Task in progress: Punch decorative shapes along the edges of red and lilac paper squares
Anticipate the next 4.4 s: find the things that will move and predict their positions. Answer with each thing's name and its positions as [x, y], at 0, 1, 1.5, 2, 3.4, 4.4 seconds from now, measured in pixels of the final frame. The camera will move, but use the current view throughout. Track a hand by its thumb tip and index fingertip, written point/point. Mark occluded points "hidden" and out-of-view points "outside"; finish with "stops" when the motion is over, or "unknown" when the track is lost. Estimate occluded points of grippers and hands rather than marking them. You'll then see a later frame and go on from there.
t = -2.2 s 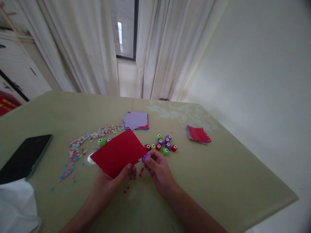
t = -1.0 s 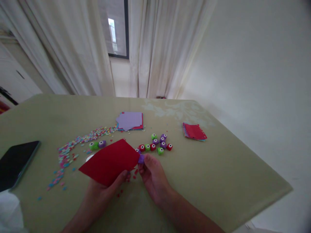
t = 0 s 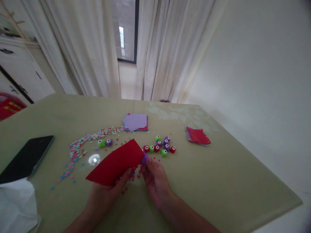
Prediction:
red paper square: [117, 162] [118, 157] [120, 156] [120, 154] [121, 156] hidden
purple craft punch: [145, 159] [142, 165] [141, 164] [142, 164] [142, 167] [130, 171]
right hand: [147, 158]/[144, 161] [142, 163]/[140, 161] [140, 164]/[139, 165] [141, 164]/[139, 164] [137, 168]/[138, 170] [131, 157]/[130, 152]

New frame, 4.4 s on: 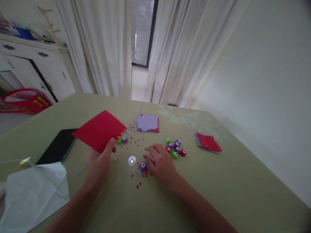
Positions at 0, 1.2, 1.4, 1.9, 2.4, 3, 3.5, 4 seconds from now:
purple craft punch: [124, 140] [164, 156] [164, 156] [166, 155] [164, 159] [157, 164] [153, 168] [153, 169]
right hand: [145, 154]/[144, 150] [157, 161]/[161, 152] [158, 162]/[162, 152] [159, 163]/[163, 150] [156, 165]/[161, 155] [153, 169]/[153, 161] [151, 171]/[146, 166] [149, 172]/[146, 170]

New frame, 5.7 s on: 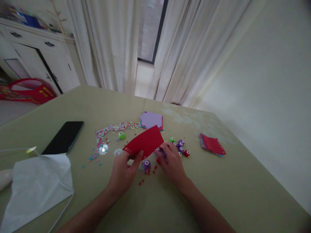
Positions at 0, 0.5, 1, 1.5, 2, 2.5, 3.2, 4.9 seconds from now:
red paper square: [144, 142] [124, 130] [131, 134] [138, 145] [139, 146] [144, 146] [146, 146] [130, 135]
green craft punch: [122, 136] [132, 142] [144, 150] [157, 159] [156, 160] [155, 161] [155, 162] [169, 147]
left hand: [144, 152]/[144, 150] [131, 139]/[130, 140] [136, 145]/[136, 151] [150, 158]/[148, 164] [151, 160]/[149, 165] [152, 161]/[149, 167] [151, 161]/[149, 168] [139, 149]/[135, 160]

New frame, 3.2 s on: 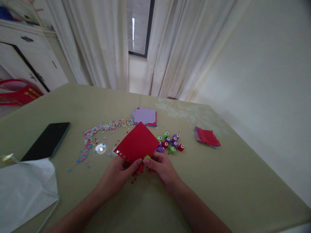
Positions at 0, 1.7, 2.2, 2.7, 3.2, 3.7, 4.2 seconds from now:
red paper square: [138, 144] [118, 134] [102, 125] [132, 139] [158, 170] [155, 164] [177, 138]
purple craft punch: [139, 161] [139, 161] [139, 161] [139, 161] [139, 161] [139, 161] [138, 154]
purple craft punch: [160, 150] [160, 150] [160, 150] [160, 150] [161, 152] [146, 152] [146, 151]
green craft punch: [147, 160] [163, 143] [188, 138] [182, 141] hidden hidden hidden
green craft punch: [172, 150] [172, 150] [172, 150] [172, 150] [169, 154] [152, 153] [153, 153]
left hand: [142, 160]/[140, 166] [128, 147]/[126, 159] [116, 138]/[116, 140] [132, 150]/[131, 158] [147, 171]/[152, 170] [144, 166]/[147, 167] [153, 171]/[158, 160]
right hand: [143, 160]/[142, 161] [160, 145]/[160, 139] [181, 135]/[181, 135] [182, 135]/[181, 132] [164, 137]/[163, 130] [164, 132]/[151, 128] [182, 143]/[177, 139]

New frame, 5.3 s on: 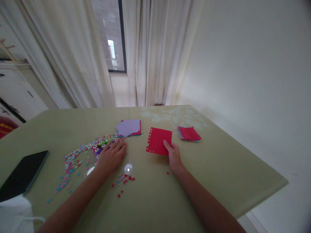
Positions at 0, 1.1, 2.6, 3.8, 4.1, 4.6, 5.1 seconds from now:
red paper square: [159, 141] [140, 161] [139, 164] [136, 173] [136, 175] [142, 159] [115, 142]
left hand: [124, 151]/[128, 146] [127, 166]/[129, 167] [125, 164]/[127, 169] [123, 164]/[125, 164] [121, 163]/[124, 163] [130, 171]/[131, 173] [109, 156]/[106, 154]
right hand: [163, 140]/[161, 140] [145, 159]/[141, 157] [145, 163]/[140, 161] [141, 173]/[138, 173] [141, 173]/[137, 173] [147, 160]/[143, 159] [133, 163]/[131, 158]

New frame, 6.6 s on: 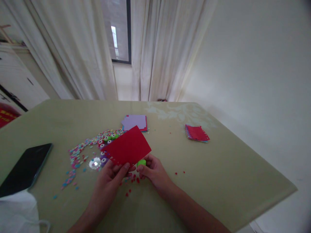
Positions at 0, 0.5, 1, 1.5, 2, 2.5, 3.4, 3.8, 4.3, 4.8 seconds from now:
red paper square: [128, 146] [130, 150] [130, 149] [133, 152] [133, 153] [133, 152] [126, 151] [119, 142] [94, 137] hidden
green craft punch: [141, 164] [143, 163] [139, 164] [139, 165] [139, 167] [139, 167] [139, 166] [149, 157] [155, 144] [155, 142]
left hand: [131, 163]/[126, 158] [134, 166]/[130, 161] [134, 166]/[133, 164] [132, 165]/[133, 167] [132, 166]/[132, 165] [133, 166]/[134, 166] [127, 163]/[125, 163] [119, 155]/[117, 158] [100, 149]/[100, 150] unknown
right hand: [137, 166]/[138, 162] [143, 159]/[143, 162] [138, 162]/[136, 163] [137, 165]/[137, 167] [137, 164]/[139, 171] [137, 163]/[138, 172] [134, 171]/[138, 160] [147, 161]/[145, 154] [157, 150]/[155, 148] [126, 161]/[123, 155]

